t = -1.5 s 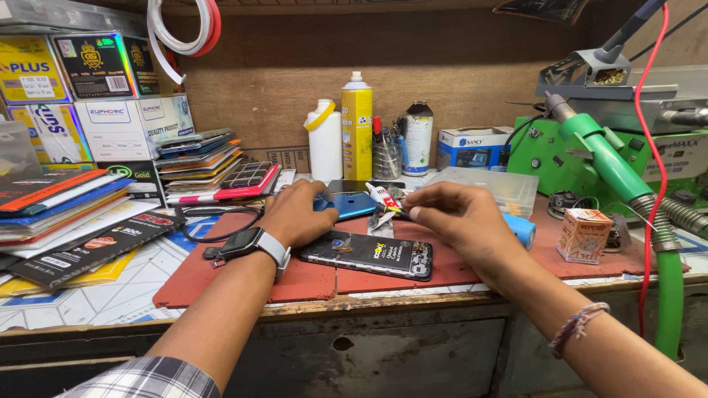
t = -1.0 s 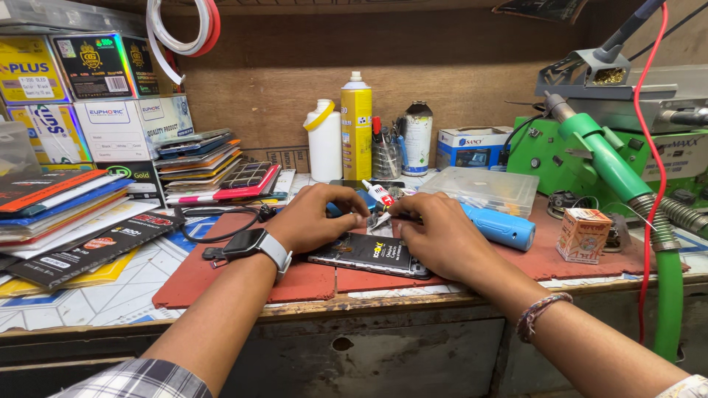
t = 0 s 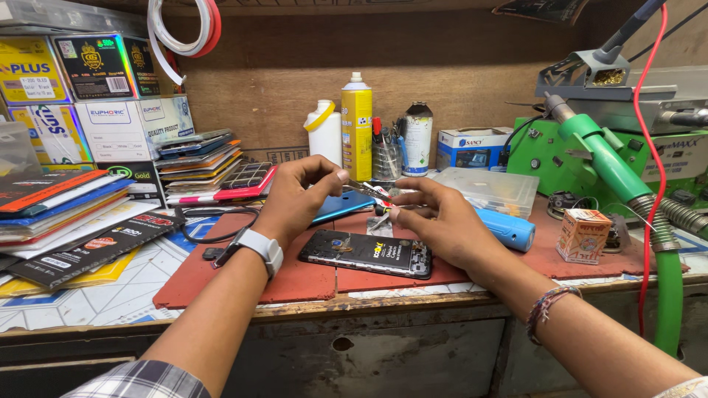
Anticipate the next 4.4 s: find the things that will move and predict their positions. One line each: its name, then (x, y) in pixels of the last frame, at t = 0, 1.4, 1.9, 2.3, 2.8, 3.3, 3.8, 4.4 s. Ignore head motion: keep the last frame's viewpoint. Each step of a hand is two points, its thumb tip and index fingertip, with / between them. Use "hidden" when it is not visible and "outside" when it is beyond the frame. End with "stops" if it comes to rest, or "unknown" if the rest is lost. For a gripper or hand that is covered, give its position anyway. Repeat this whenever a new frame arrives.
metal tweezers: (371, 192) (409, 194) (417, 191) (427, 193) (397, 216) (397, 223) (400, 227) (403, 231)
crumpled white tissue: (379, 226) (379, 226) (379, 226) (379, 226) (379, 226) (379, 226) (383, 223) (372, 208)
left hand: (346, 174)/(345, 184) (374, 209)/(377, 201) (370, 207)/(372, 203) (361, 217)/(356, 209) (374, 274)/(373, 225) (373, 265)/(367, 236) (372, 225)/(361, 217) (374, 186)/(370, 188)
right hand: (394, 214)/(396, 186) (416, 200)/(410, 198) (412, 193)/(403, 200) (423, 192)/(419, 199) (418, 215)/(416, 209) (413, 227)/(417, 219) (412, 231)/(414, 222) (418, 224)/(417, 213)

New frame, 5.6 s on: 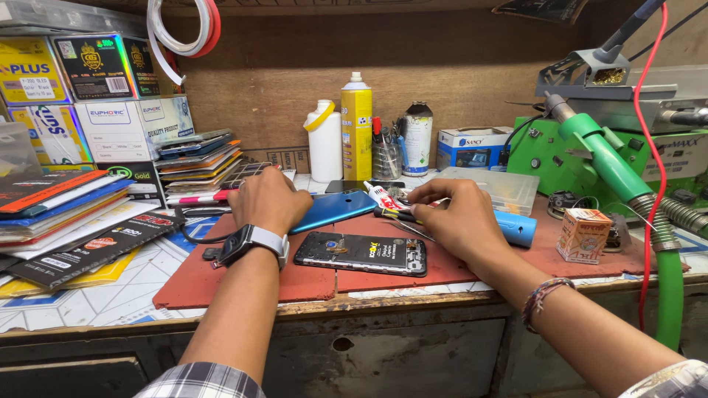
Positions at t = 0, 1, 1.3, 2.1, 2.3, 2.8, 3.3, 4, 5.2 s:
yellow and black screwdriver: (398, 214) (385, 210) (378, 183) (369, 177) (372, 178) (376, 188) (380, 194) (410, 183) (411, 186)
left hand: (295, 196)/(290, 192) (366, 207)/(372, 194) (348, 171)/(354, 159) (349, 153)/(351, 134) (353, 152)/(356, 131) (363, 159)/(372, 139) (375, 179)/(378, 163) (377, 230)/(381, 217) (382, 268)/(388, 238)
right hand: (419, 210)/(415, 200) (412, 212)/(405, 200) (408, 204)/(409, 194) (387, 211)/(383, 211) (391, 212)/(386, 183) (387, 219)/(382, 200) (386, 219)/(385, 206) (415, 191)/(411, 182) (411, 200)/(416, 190)

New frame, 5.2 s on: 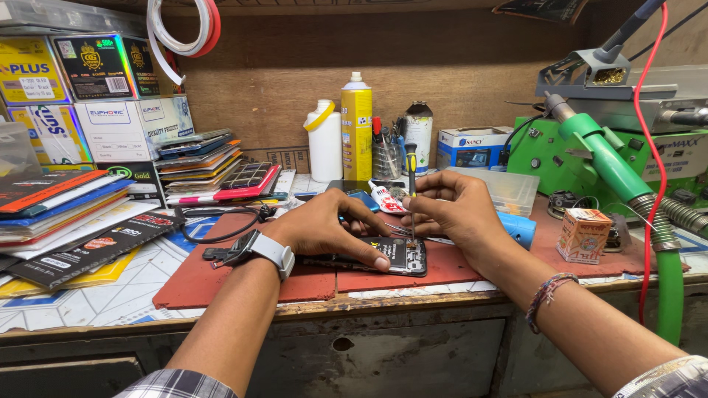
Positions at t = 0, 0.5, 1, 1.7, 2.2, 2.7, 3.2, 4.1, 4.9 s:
yellow and black screwdriver: (412, 186) (411, 180) (414, 212) hidden hidden hidden hidden hidden hidden
small black plastic phone part: (216, 253) (216, 253) (216, 253) (216, 253) (216, 253) (216, 253) (216, 253) (216, 253) (242, 254)
left hand: (382, 268)/(388, 238) (383, 272)/(386, 242) (382, 276)/(386, 243) (402, 241)/(418, 236) (392, 235)/(407, 235) (385, 277)/(388, 243) (383, 277)/(372, 243) (363, 275)/(361, 236) (235, 258)/(245, 246)
right hand: (411, 200)/(416, 190) (409, 197)/(412, 184) (405, 220)/(410, 204) (420, 216)/(415, 210) (416, 218)/(413, 215) (403, 234)/(401, 227) (391, 238)/(397, 226) (389, 273)/(384, 225) (390, 270)/(380, 225)

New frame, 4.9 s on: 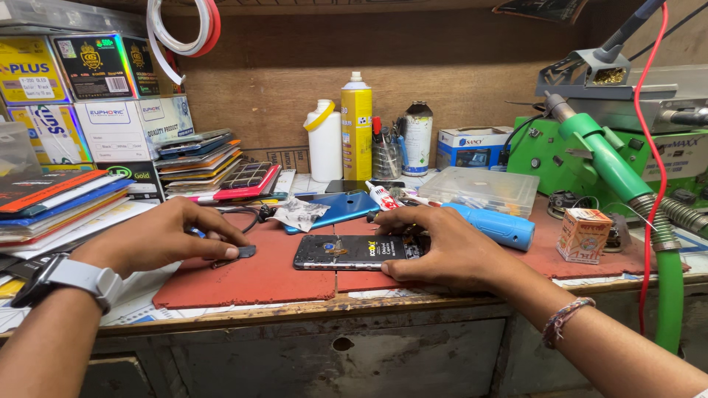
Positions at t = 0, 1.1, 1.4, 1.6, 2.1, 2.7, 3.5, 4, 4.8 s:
small black plastic phone part: (242, 252) (329, 228) (293, 225) (301, 224) (364, 220) (367, 219) (270, 241) (281, 243) (281, 243)
left hand: (235, 257)/(245, 245) (319, 234)/(323, 227) (284, 231)/(284, 226) (293, 230)/(296, 226) (356, 227)/(357, 220) (366, 228)/(370, 203) (284, 231)/(281, 217) (250, 239)/(252, 225) (288, 220)/(291, 215)
right hand: (390, 269)/(381, 223) (391, 269)/(383, 225) (389, 270)/(382, 227) (389, 268)/(382, 228) (386, 236)/(381, 211) (382, 225)/(378, 217) (375, 230)/(376, 216) stops

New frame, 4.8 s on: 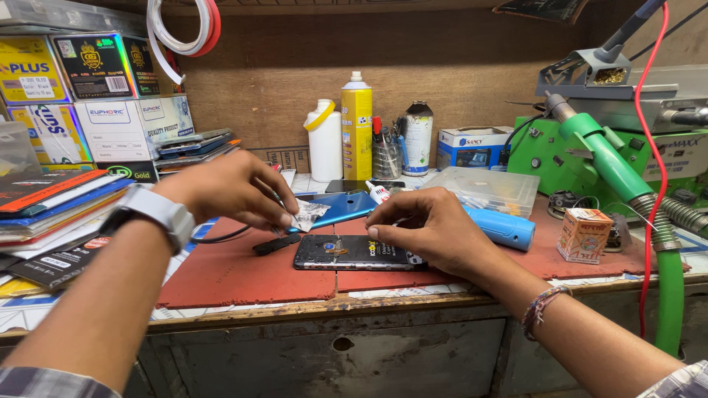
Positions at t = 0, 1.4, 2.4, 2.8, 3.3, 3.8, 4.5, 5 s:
crumpled white tissue: (306, 213) (362, 198) (360, 212) (360, 244) (357, 250) (359, 242) (353, 242) (349, 241)
left hand: (287, 220)/(290, 215) (352, 186)/(359, 174) (351, 188)/(355, 183) (322, 193)/(342, 186) (334, 273)/(337, 236) (335, 272)/(340, 238) stops
right hand: (374, 234)/(372, 229) (368, 203)/(362, 179) (373, 206)/(368, 200) (366, 244)/(363, 239) (366, 247)/(358, 244) (370, 240)/(358, 236) (360, 244)/(352, 236) (354, 245)/(350, 241)

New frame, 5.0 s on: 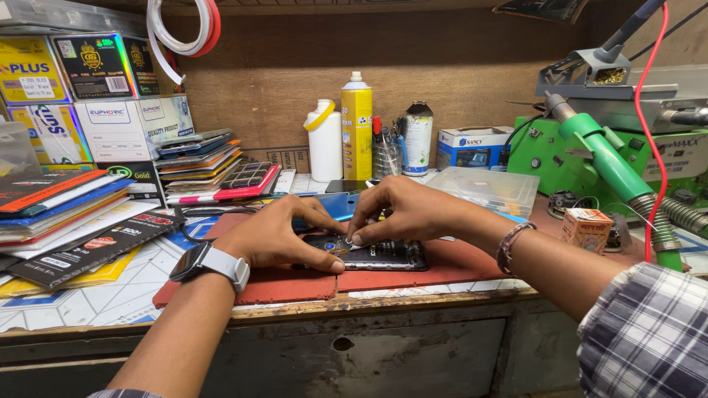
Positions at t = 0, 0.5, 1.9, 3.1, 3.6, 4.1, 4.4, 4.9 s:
crumpled white tissue: (351, 241) (357, 246) (383, 252) (382, 243) (353, 223) (330, 242) (329, 243) (319, 243)
left hand: (336, 273)/(344, 238) (336, 272)/(343, 238) (337, 272)/(340, 239) (337, 271)/(341, 239) (312, 258)/(313, 232) (307, 272)/(313, 239) stops
right hand: (355, 245)/(351, 241) (357, 243)/(355, 241) (401, 246)/(375, 247) (390, 242)/(375, 236) (356, 217)/(344, 209) (341, 245)/(322, 238) (335, 242)/(320, 236) (327, 244)/(312, 234)

